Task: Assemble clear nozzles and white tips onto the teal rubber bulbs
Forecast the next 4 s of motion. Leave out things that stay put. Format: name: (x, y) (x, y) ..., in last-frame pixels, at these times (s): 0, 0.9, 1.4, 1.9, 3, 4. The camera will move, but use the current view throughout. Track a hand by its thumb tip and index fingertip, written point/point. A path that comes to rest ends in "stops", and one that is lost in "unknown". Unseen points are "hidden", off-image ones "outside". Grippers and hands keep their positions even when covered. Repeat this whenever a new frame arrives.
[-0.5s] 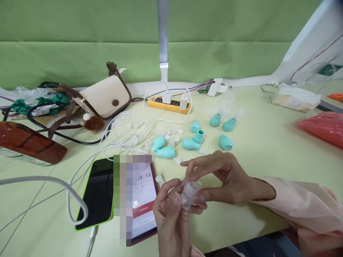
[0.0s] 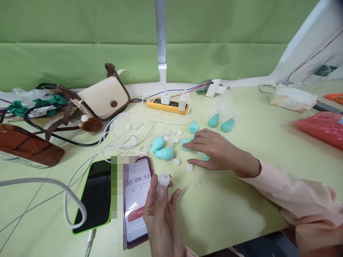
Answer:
teal rubber bulb: (185, 144) (186, 144) (194, 166) (194, 168) (205, 222) (212, 208)
clear plastic nozzle: (163, 186) (166, 187) (178, 189) (178, 197) (179, 220) (183, 213)
left hand: (162, 184)/(154, 176) (171, 186)/(159, 178) (179, 188)/(161, 179) (173, 198)/(164, 185) (153, 200)/(168, 218) (170, 208)/(178, 234)
right hand: (188, 163)/(182, 150) (187, 149)/(182, 143) (194, 170)/(196, 154) (199, 167)/(194, 154) (198, 234)/(201, 237) (199, 235)/(195, 216)

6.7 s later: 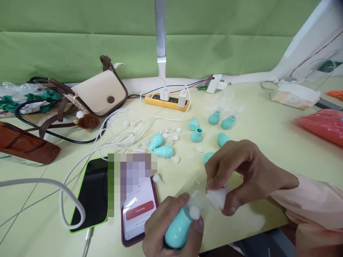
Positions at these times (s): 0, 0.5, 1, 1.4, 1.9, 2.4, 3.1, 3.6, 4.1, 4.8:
teal rubber bulb: (178, 228) (181, 231) (180, 232) (172, 221) (169, 221) (231, 146) (217, 125) stops
teal rubber bulb: (208, 158) (208, 158) (208, 158) (208, 158) (208, 158) (208, 158) (208, 158) (208, 158) (210, 165) (171, 203)
clear plastic nozzle: (196, 205) (202, 209) (201, 214) (192, 204) (193, 204) (248, 125) (222, 117) stops
white silicone tip: (217, 198) (214, 202) (213, 209) (202, 194) (204, 198) (256, 116) (226, 113) stops
left hand: (194, 210)/(182, 199) (196, 214)/(189, 202) (196, 220)/(196, 207) (184, 211)/(189, 206) (180, 209)/(189, 209) (185, 209)/(180, 190) (174, 207)/(182, 195) (176, 206)/(185, 198) (184, 202)/(184, 189) (174, 202)/(168, 194)
right hand: (223, 214)/(213, 197) (221, 215)/(215, 212) (222, 229)/(221, 224) (209, 206)/(195, 193) (211, 210)/(204, 205) (248, 110)/(249, 116) (227, 110)/(229, 114) (218, 150)/(219, 147) (218, 171)/(212, 163) (196, 175)/(189, 166)

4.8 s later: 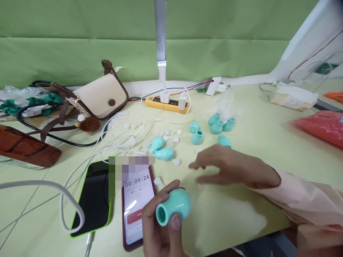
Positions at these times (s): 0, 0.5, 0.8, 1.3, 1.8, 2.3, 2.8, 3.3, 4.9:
teal rubber bulb: (175, 206) (186, 191) (176, 188) stops
clear plastic nozzle: hidden hidden (171, 141) (188, 173) (180, 212) (168, 212) (166, 208) (175, 197) (180, 208)
small translucent valve cap: hidden hidden hidden hidden hidden hidden (189, 157) (187, 193) (182, 214)
left hand: (176, 205)/(170, 197) (186, 194)/(184, 177) (177, 200)/(180, 171) (181, 195)/(177, 175) (181, 210)/(169, 196) (171, 212)/(159, 205) (172, 204)/(154, 198) (175, 195)/(158, 190) unknown
right hand: (198, 177)/(190, 168) (190, 146)/(185, 144) (172, 146)/(167, 140) (194, 177)/(192, 169) unknown

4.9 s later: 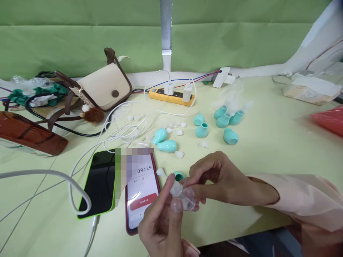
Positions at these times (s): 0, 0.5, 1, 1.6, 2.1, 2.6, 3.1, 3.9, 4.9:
teal rubber bulb: (179, 177) (179, 177) (177, 180) (194, 173) (202, 187) (208, 200) (208, 196) (199, 204) (198, 200)
clear plastic nozzle: (182, 196) (174, 197) (170, 199) (175, 192) (175, 200) (183, 206) (187, 204) (181, 203) (174, 199)
small translucent valve cap: (184, 203) (173, 205) (172, 207) hidden hidden hidden hidden hidden hidden
right hand: (187, 202)/(185, 198) (195, 147)/(198, 149) (182, 194)/(173, 175) (194, 183)/(185, 171) (198, 199)/(191, 193) (201, 215)/(196, 205) (204, 204)/(212, 206) (192, 211)/(190, 195) (198, 202)/(191, 199)

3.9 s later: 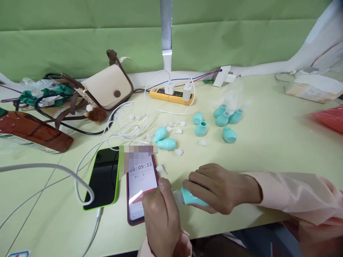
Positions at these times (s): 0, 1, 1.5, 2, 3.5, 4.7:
teal rubber bulb: (195, 198) (194, 193) (195, 198) (197, 190) (159, 217) (169, 216)
clear plastic nozzle: (178, 196) (171, 192) (172, 203) (170, 197) (180, 197) (191, 194)
white silicone tip: (160, 168) (160, 168) (160, 168) (160, 168) (192, 186) (204, 185)
small translucent valve cap: hidden hidden hidden (172, 186) hidden (188, 186)
left hand: (162, 183)/(175, 207) (158, 183)/(170, 193) (158, 191)/(172, 209) (185, 209)/(176, 179) (176, 207)/(164, 193) (185, 194)/(179, 193)
right hand: (187, 203)/(187, 189) (194, 195)/(186, 192) (186, 221)/(186, 196) (191, 217)/(184, 183) (201, 189)/(189, 184) (212, 192)/(212, 202)

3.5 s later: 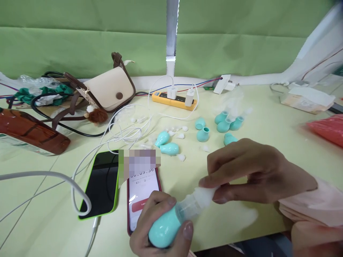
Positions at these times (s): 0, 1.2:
teal rubber bulb: (166, 228) (178, 225)
clear plastic nozzle: (189, 206) (200, 203)
white silicone tip: (204, 196) (215, 193)
left hand: (185, 217)/(172, 202) (193, 203)/(188, 202)
right hand: (213, 198)/(200, 193) (224, 202)/(223, 212)

